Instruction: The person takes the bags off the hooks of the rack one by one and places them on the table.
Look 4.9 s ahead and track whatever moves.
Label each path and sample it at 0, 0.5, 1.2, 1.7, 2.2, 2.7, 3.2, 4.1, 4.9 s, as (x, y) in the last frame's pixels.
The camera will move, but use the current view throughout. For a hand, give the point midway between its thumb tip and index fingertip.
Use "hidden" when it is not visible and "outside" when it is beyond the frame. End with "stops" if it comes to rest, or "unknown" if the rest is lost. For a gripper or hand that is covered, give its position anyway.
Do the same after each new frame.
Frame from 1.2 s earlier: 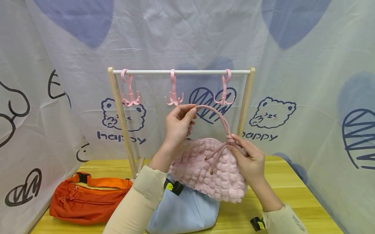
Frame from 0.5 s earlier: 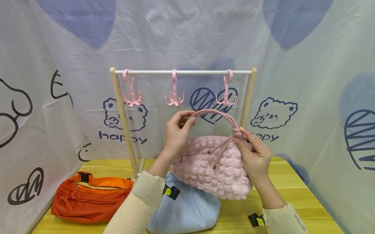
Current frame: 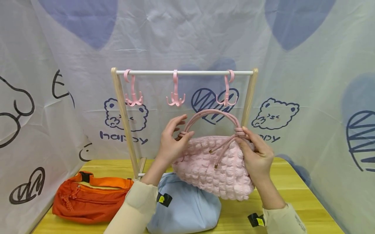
pink quilted handbag: (213, 166) (214, 167) (215, 168) (218, 168) (230, 170) (248, 174) (262, 180) (279, 189) (278, 195)
left hand: (189, 124) (183, 137) (181, 137) (185, 136) (198, 140) (215, 143) (230, 149) (249, 163) (245, 165)
right hand: (236, 133) (237, 133) (241, 135) (247, 135) (262, 137) (279, 140) (289, 143) (291, 148) (285, 155)

